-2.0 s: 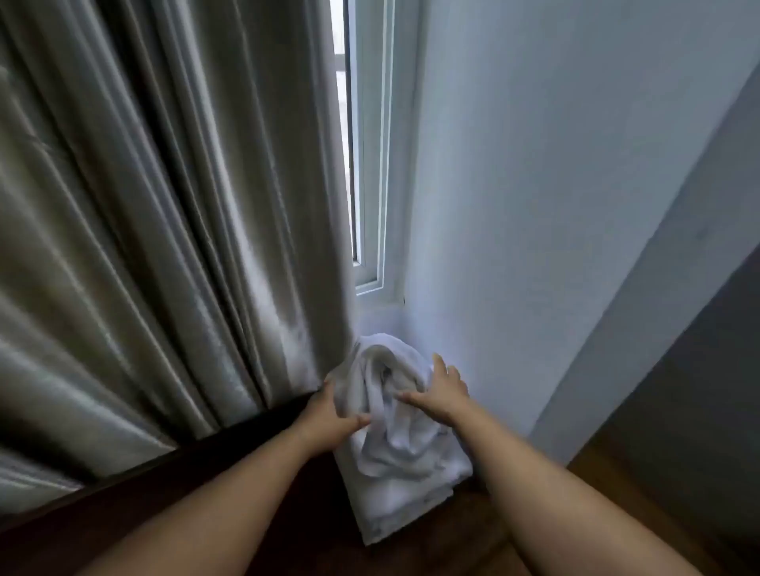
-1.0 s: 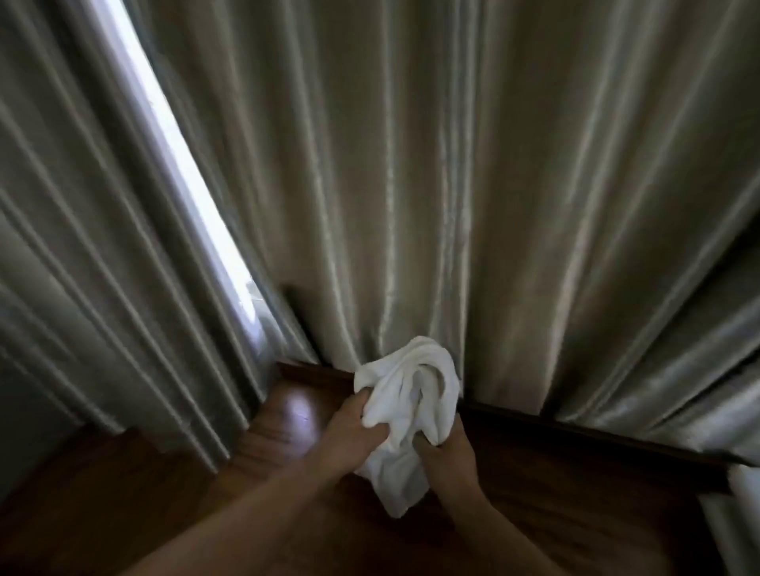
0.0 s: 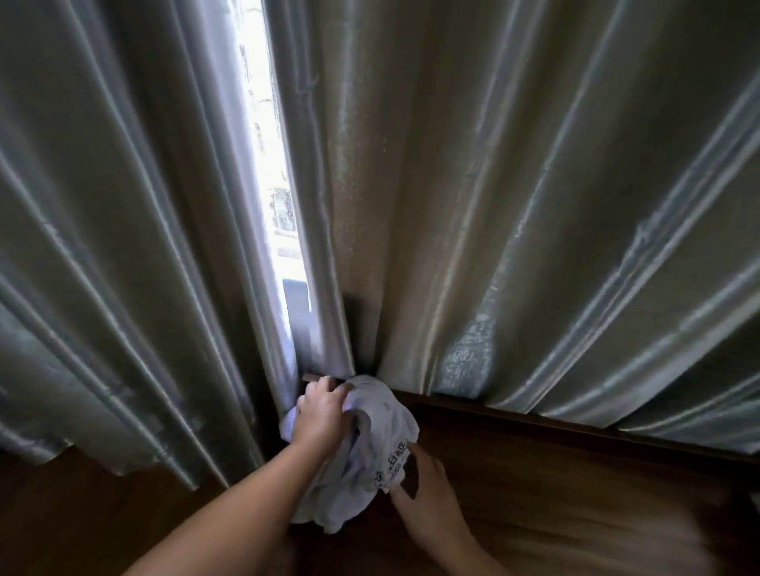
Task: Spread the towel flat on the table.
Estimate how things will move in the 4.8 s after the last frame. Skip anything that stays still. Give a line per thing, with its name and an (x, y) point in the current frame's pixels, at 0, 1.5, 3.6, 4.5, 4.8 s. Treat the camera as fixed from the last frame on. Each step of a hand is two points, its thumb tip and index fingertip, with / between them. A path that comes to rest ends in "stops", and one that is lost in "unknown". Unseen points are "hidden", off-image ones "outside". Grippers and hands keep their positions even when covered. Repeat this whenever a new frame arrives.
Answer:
white hand towel with printed lettering: (368, 445) (449, 339) outside (586, 574) outside
left hand: (352, 406)/(349, 391) (350, 272)/(363, 279) outside (485, 533)/(464, 488) outside/(465, 574)
right hand: (382, 477)/(399, 439) (604, 244)/(597, 264) outside (684, 559)/(684, 519) outside

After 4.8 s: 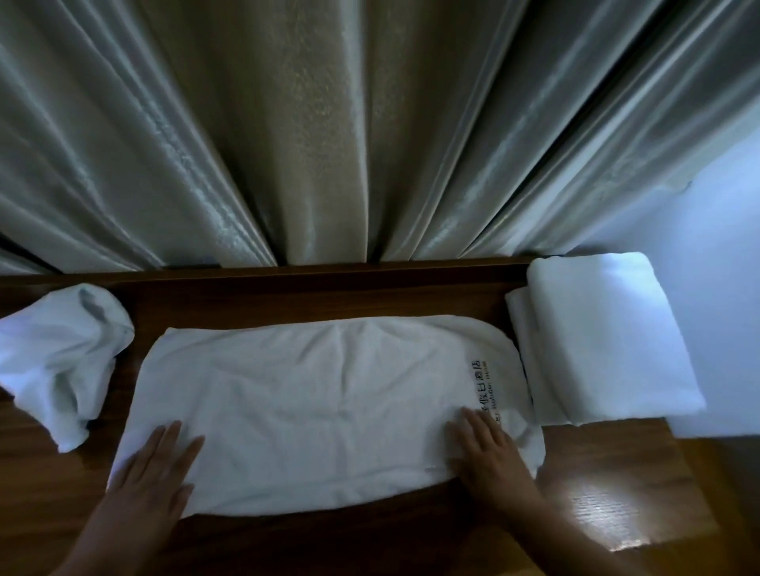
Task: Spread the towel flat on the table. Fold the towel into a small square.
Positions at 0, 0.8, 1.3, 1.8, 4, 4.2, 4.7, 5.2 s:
white hand towel with printed lettering: (332, 413) (338, 428) (332, 422) (331, 416) (327, 431) (331, 437) (326, 435) (350, 443)
left hand: (189, 480)/(196, 447) (207, 411)/(208, 381) (192, 381)/(183, 348) (174, 480)/(175, 432) (347, 521)/(349, 551) (334, 522)/(346, 554) (331, 533)/(331, 529) (190, 531)/(161, 499)
right hand: (453, 464)/(449, 429) (486, 336)/(477, 320) (477, 320)/(492, 307) (449, 466)/(443, 416) (311, 333)/(312, 309) (308, 339)/(314, 319) (330, 317)/(322, 307) (387, 256)/(396, 268)

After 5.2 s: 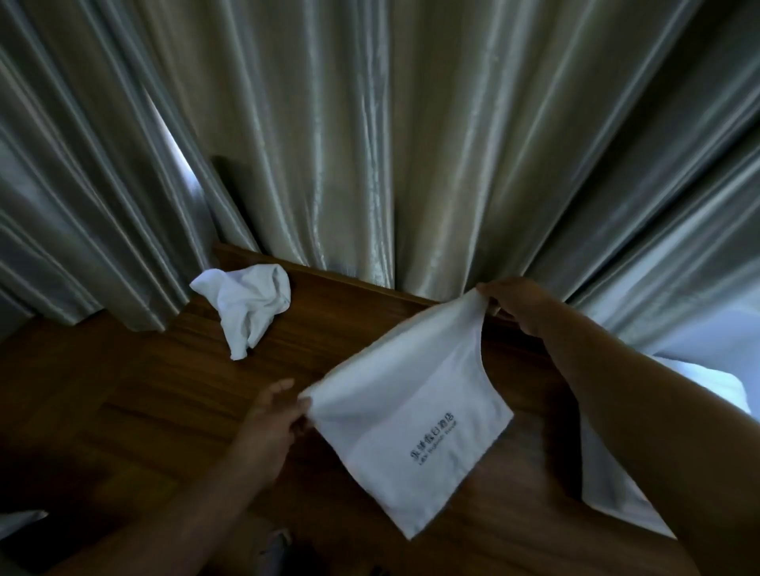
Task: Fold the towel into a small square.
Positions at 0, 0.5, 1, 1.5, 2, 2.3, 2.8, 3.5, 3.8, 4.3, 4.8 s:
white hand towel with printed lettering: (413, 410) (435, 278) (386, 427) (391, 388) (396, 378) (395, 383) (396, 374) (395, 339) (380, 386) (380, 384) (377, 367)
left hand: (311, 401)/(299, 381) (306, 240)/(309, 224) (285, 461)/(289, 448) (308, 359)/(312, 351) (340, 350)/(323, 335) (336, 388)/(320, 380) (331, 367)/(327, 364) (314, 346)/(311, 336) (310, 384)/(303, 392) (323, 345)/(323, 340) (320, 353)/(313, 326)
right hand: (478, 287)/(482, 297) (596, 237)/(580, 243) (464, 495)/(460, 513) (486, 419)/(479, 420) (475, 377)/(482, 380) (452, 413)/(465, 419) (466, 399)/(465, 409) (474, 385)/(471, 394) (449, 427)/(459, 435) (454, 373)/(452, 378) (445, 376)/(467, 372)

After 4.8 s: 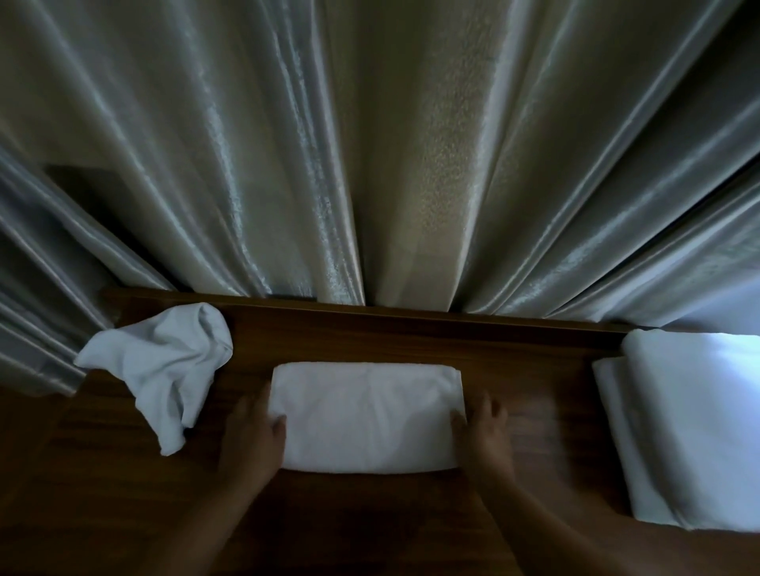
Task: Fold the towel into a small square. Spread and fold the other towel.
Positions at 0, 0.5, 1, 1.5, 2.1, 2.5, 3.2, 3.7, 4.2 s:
white hand towel with printed lettering: (367, 417) (373, 416) (311, 389) (203, 359) (166, 375) stops
white hand towel: (164, 365) (164, 365) (127, 368) (51, 351) (329, 362) (516, 296) (516, 444) (529, 481) (571, 427)
left hand: (287, 416)/(269, 381) (296, 422)/(287, 384) (119, 376)/(108, 371) (57, 376)/(26, 377) (352, 350)/(338, 311) (367, 302)/(346, 260) (517, 274)/(519, 313) (462, 215)/(466, 217) (416, 139)/(435, 140)
right hand: (452, 408)/(474, 392) (388, 468)/(401, 414) (295, 432)/(306, 388) (165, 395)/(184, 346) (377, 307)/(361, 323) (678, 271)/(696, 242) (670, 291)/(577, 347) (628, 347)/(513, 395) (614, 285)/(599, 293)

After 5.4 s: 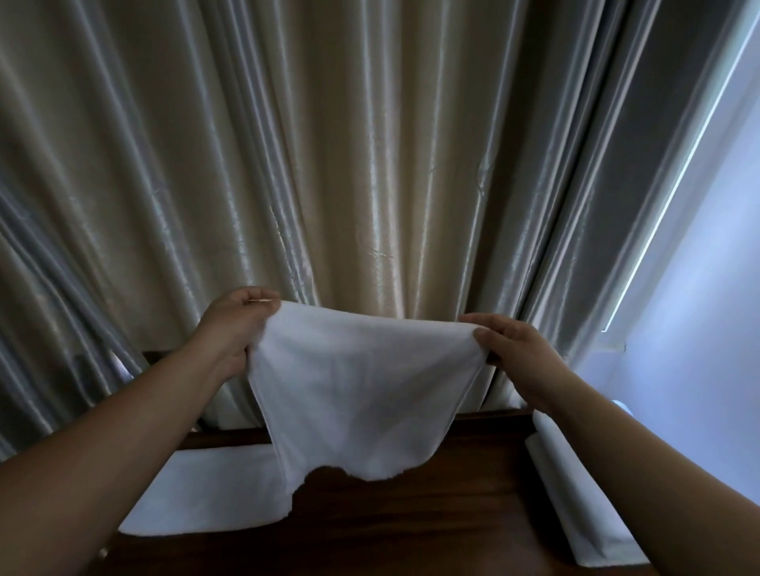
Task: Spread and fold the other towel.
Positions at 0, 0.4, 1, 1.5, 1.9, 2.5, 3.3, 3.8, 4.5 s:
white hand towel: (362, 386) (388, 378) (396, 425) (398, 483) outside (395, 575) (386, 415) (386, 575) (384, 532)
left hand: (280, 303)/(280, 296) (278, 315)/(283, 307) (292, 352)/(290, 346) (304, 505)/(310, 500) outside outside (279, 411)/(281, 401) outside (321, 494)/(320, 484)
right hand: (476, 333)/(461, 321) (491, 305)/(478, 295) (488, 352)/(482, 347) (498, 520)/(492, 511) outside outside (488, 402)/(499, 424) outside (458, 489)/(457, 502)

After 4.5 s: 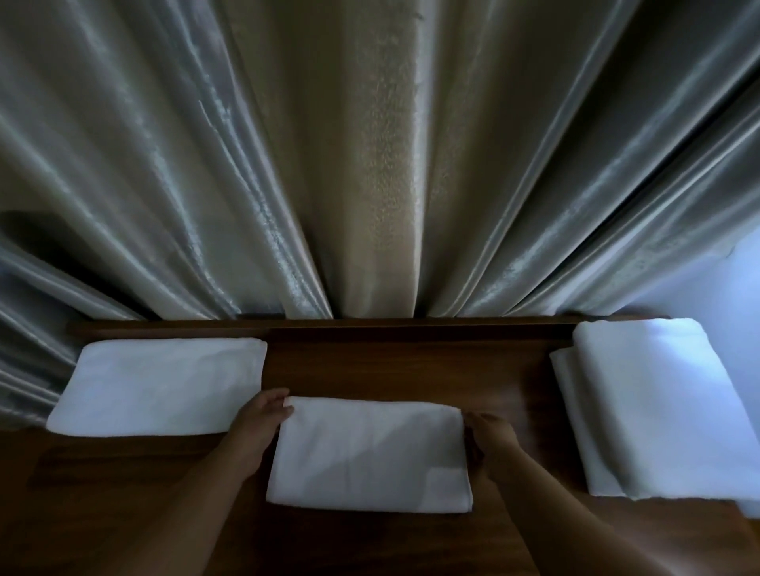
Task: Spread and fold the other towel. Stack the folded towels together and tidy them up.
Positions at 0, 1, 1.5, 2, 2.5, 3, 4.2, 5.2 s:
white hand towel with printed lettering: (163, 386) (163, 386) (163, 386) (156, 398) (149, 409) (142, 419) (687, 435) (710, 435)
white hand towel: (370, 455) (347, 465) (137, 381) (153, 383) (157, 387) (157, 405) (686, 418) (690, 417)
left hand: (293, 409)/(292, 394) (260, 449)/(255, 434) (46, 368)/(47, 357) (57, 382)/(65, 358) (83, 378)/(66, 379) (96, 403)/(89, 397) (606, 303)/(605, 290) (634, 336)/(590, 352)
right hand: (466, 412)/(463, 427) (423, 443)/(429, 452) (226, 364)/(226, 365) (228, 383)/(256, 365) (212, 361)/(261, 362) (209, 384)/(238, 377) outside/(747, 494) outside/(752, 430)

